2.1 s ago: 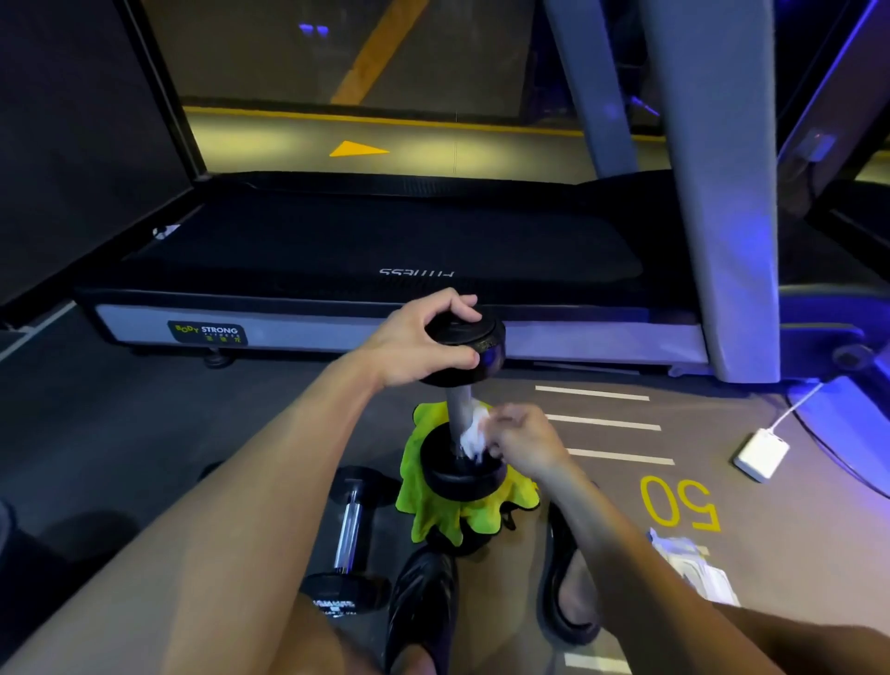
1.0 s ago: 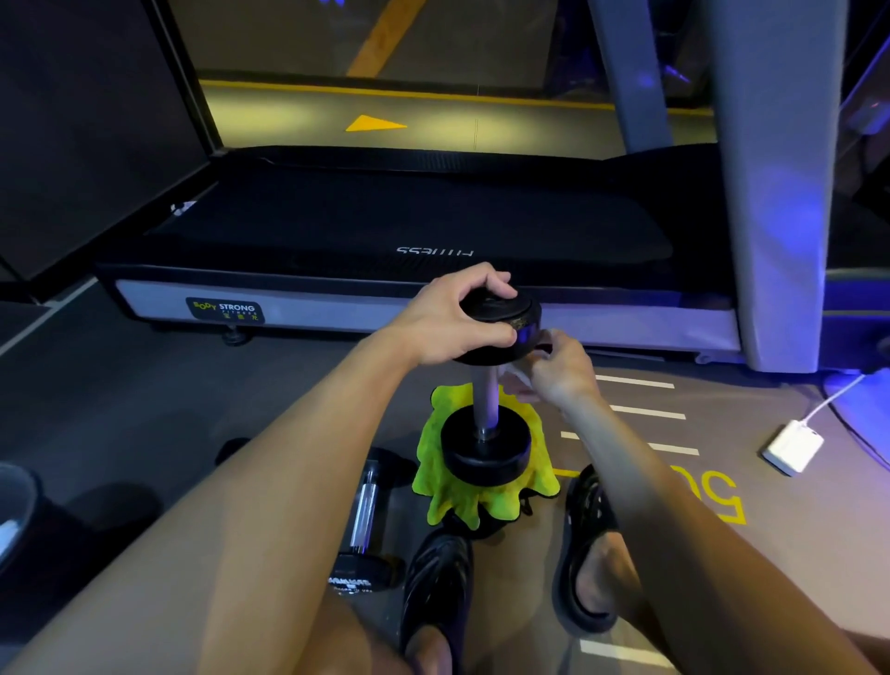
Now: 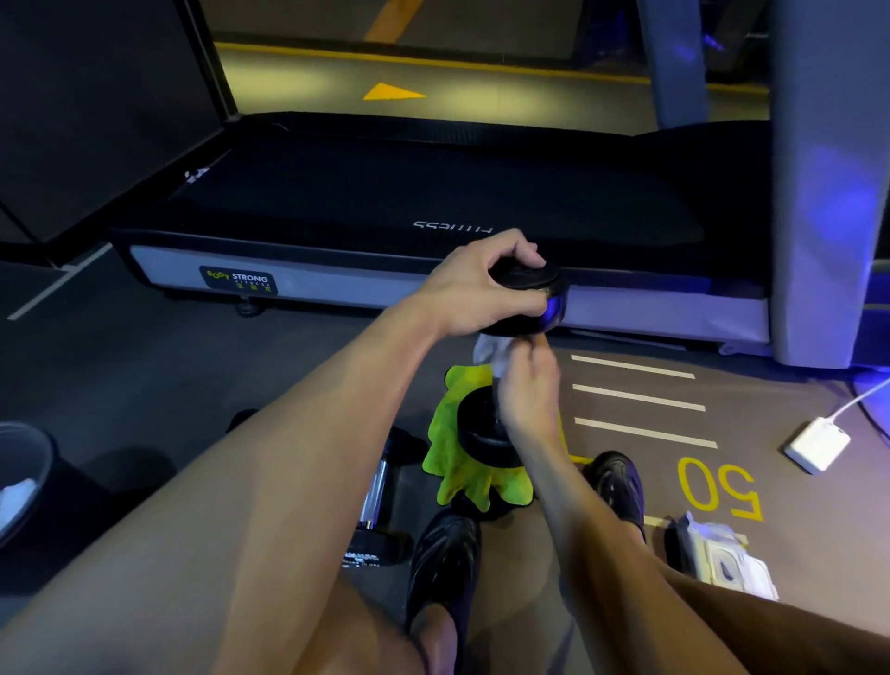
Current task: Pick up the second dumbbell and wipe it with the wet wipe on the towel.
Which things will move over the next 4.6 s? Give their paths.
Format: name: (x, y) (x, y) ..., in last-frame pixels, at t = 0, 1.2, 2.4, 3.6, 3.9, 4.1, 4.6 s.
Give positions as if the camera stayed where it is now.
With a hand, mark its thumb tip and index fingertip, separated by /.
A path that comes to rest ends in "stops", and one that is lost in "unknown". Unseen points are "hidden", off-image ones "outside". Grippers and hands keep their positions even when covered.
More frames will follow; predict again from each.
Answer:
white wet wipe: (492, 352) (493, 349) (502, 380) (502, 390) (494, 366) (498, 393) (502, 371)
right hand: (511, 339)/(497, 330) (473, 347)/(479, 368) (497, 392)/(505, 383) (473, 405)/(511, 380) (500, 363)/(504, 370) (490, 391)/(512, 387) (505, 352)/(490, 376)

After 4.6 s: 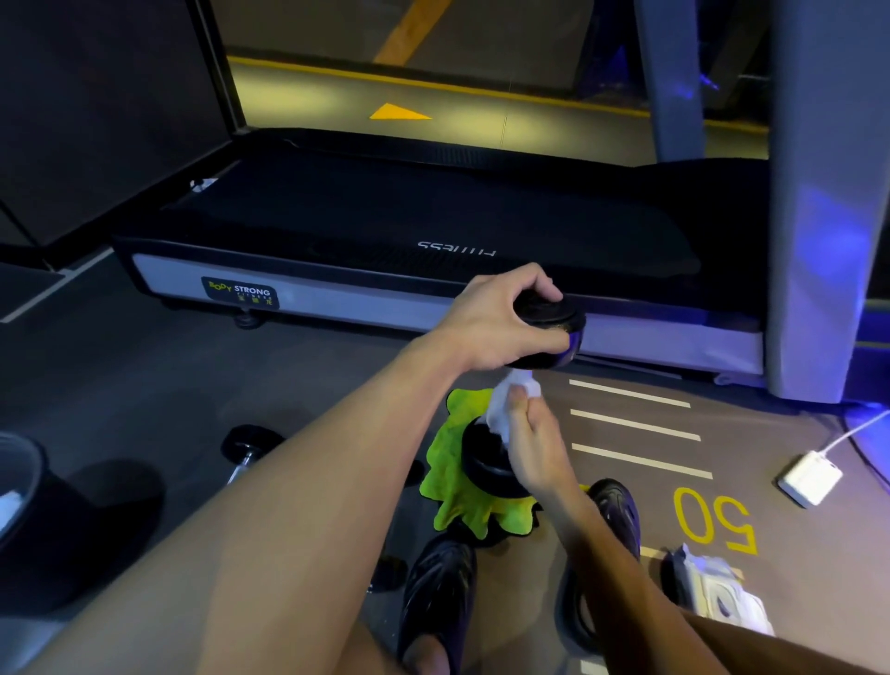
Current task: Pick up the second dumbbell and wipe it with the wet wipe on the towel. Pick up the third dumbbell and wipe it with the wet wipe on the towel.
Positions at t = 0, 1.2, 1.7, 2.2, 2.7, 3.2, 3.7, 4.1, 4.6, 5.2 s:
black dumbbell with chrome handle: (516, 390) (511, 392) (482, 389) (312, 439) (307, 494) stops
black dumbbell with chrome handle: (241, 468) (241, 468) (241, 468) (241, 468) (241, 468) (248, 474) (260, 454) (411, 336) (580, 368) (570, 372)
white wet wipe: (509, 399) (513, 424) (530, 418) (396, 492) (382, 497) (356, 492) (368, 470) (477, 417) (588, 405) (538, 413)
left hand: (568, 345)/(561, 306) (526, 394)/(509, 378) (475, 368)/(488, 369) (323, 414)/(325, 434) (315, 468)/(317, 483) (243, 474)/(229, 496) (241, 449)/(236, 475) (379, 311)/(394, 322) (535, 345)/(540, 344) (524, 336)/(525, 349)
right hand: (513, 381)/(496, 403) (495, 422)/(503, 430) (550, 408)/(523, 410) (399, 478)/(398, 492) (382, 488)/(389, 500) (363, 488)/(354, 489) (377, 468)/(365, 450) (484, 427)/(476, 400) (597, 407)/(590, 383) (557, 431)/(541, 409)

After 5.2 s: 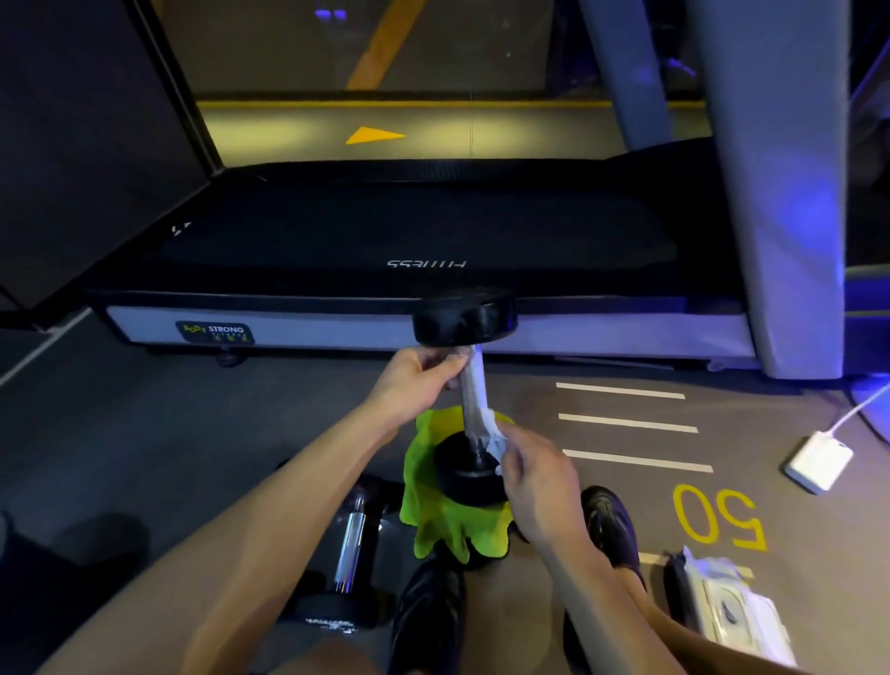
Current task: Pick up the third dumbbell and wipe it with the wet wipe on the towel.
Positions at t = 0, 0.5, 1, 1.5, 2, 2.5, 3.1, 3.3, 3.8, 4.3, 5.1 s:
black dumbbell with chrome handle: (473, 397) (494, 397) (489, 418) (487, 409) (485, 408) (487, 404) (487, 405) (484, 413) (482, 403) (478, 405) (487, 407)
white wet wipe: (491, 431) (494, 431) (525, 446) (485, 452) (468, 457) (465, 439) (468, 445) (480, 386) (491, 394) (481, 377) (481, 412)
left hand: (465, 352)/(468, 366) (498, 353)/(500, 286) (514, 363)/(494, 309) (514, 353)/(498, 302) (519, 351)/(502, 301) (518, 352)/(504, 301) (518, 351)/(504, 300) (519, 348)/(505, 298) (507, 318)/(501, 296) (506, 321)/(499, 298) (524, 320)/(513, 295)
right hand: (509, 448)/(496, 426) (518, 461)/(496, 448) (534, 442)/(516, 439) (515, 467)/(503, 451) (475, 448)/(464, 447) (485, 451)/(467, 437) (499, 469)/(475, 449) (506, 408)/(490, 385) (488, 440)/(481, 387) (491, 416)/(490, 363) (485, 452)/(489, 419)

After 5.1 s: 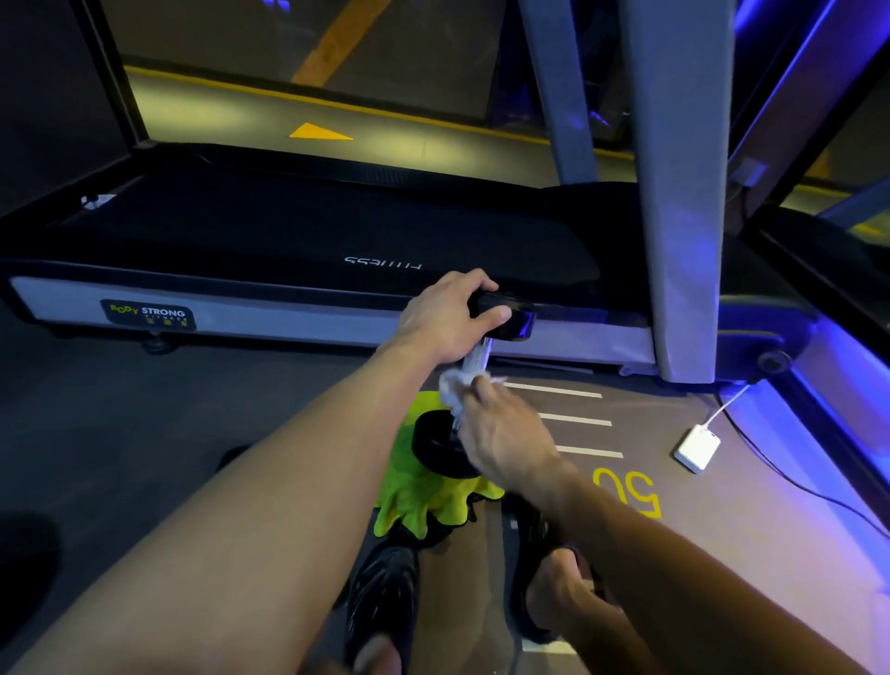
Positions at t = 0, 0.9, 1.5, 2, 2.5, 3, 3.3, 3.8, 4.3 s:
black dumbbell with chrome handle: (473, 379) (489, 389) (479, 390) (470, 392) (467, 385) (467, 382) (467, 378) (463, 369) (466, 371)
white wet wipe: (460, 387) (456, 410) (456, 416) (455, 434) (451, 427) (468, 362) (477, 356) (468, 373) (457, 408)
left hand: (507, 306)/(495, 287) (512, 328)/(503, 305) (508, 323)/(499, 299) (490, 323)/(483, 306) (485, 317)/(475, 302) (487, 308)/(479, 295) (487, 306)/(479, 293) (472, 297)/(466, 286) (480, 300)/(473, 289)
right hand: (466, 419)/(464, 395) (463, 423)/(451, 404) (477, 424)/(444, 402) (468, 445)/(454, 443) (456, 426)/(461, 427) (479, 365)/(481, 362) (472, 366)/(471, 350) (454, 404)/(451, 371) (446, 424)/(439, 406)

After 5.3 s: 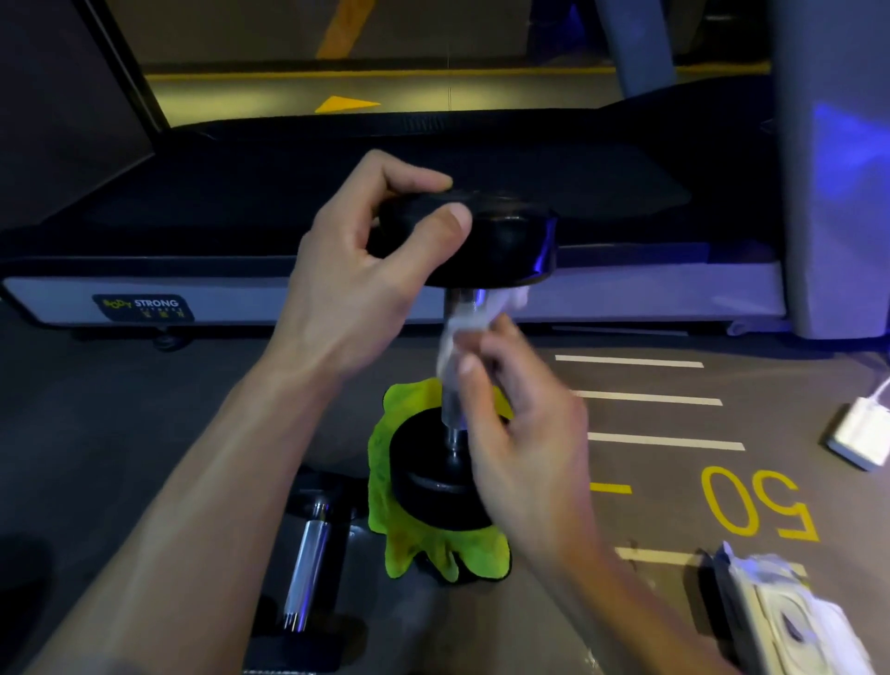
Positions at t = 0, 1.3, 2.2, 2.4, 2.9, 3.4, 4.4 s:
black dumbbell with chrome handle: (462, 351) (412, 366) (418, 356) (419, 360) (420, 362) (421, 359) (429, 358)
white wet wipe: (477, 323) (440, 428) (429, 395) (427, 394) (424, 331) (437, 366) (516, 322)
left hand: (455, 208)/(447, 196) (405, 244)/(360, 213) (403, 237)/(365, 206) (409, 238)/(366, 207) (407, 238)/(367, 208) (410, 236)/(370, 204) (428, 226)/(384, 201)
right hand: (461, 368)/(450, 360) (424, 459)/(467, 424) (428, 417)/(410, 403) (433, 391)/(454, 371) (431, 316)/(440, 320) (427, 362)/(420, 349) (539, 304)/(490, 325)

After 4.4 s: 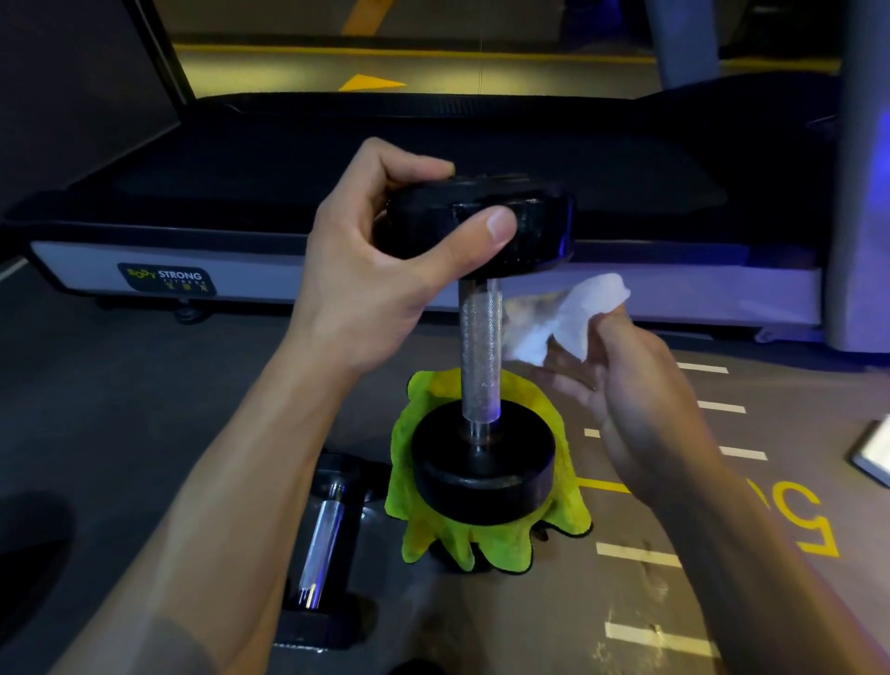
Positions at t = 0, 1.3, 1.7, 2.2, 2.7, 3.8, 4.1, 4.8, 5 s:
black dumbbell with chrome handle: (481, 348) (496, 336) (492, 338) (484, 338) (476, 345) stops
white wet wipe: (563, 316) (499, 316) (468, 323) (466, 329) (463, 314) (458, 361) (482, 368) (463, 409) (484, 417)
left hand: (496, 209)/(444, 180) (530, 199)/(479, 173) (520, 203)/(473, 175) (509, 212)/(459, 183) (494, 217)/(441, 184) (492, 210)/(441, 180) (506, 208)/(449, 179) (510, 218)/(454, 187) (499, 213)/(444, 185)
right hand: (589, 298)/(536, 318) (501, 312)/(518, 275) (463, 283)/(460, 287) (443, 281)/(448, 294) (444, 279)/(452, 295) (492, 311)/(453, 318) (457, 313)/(464, 336) (446, 405)/(469, 383) (467, 436)/(462, 400)

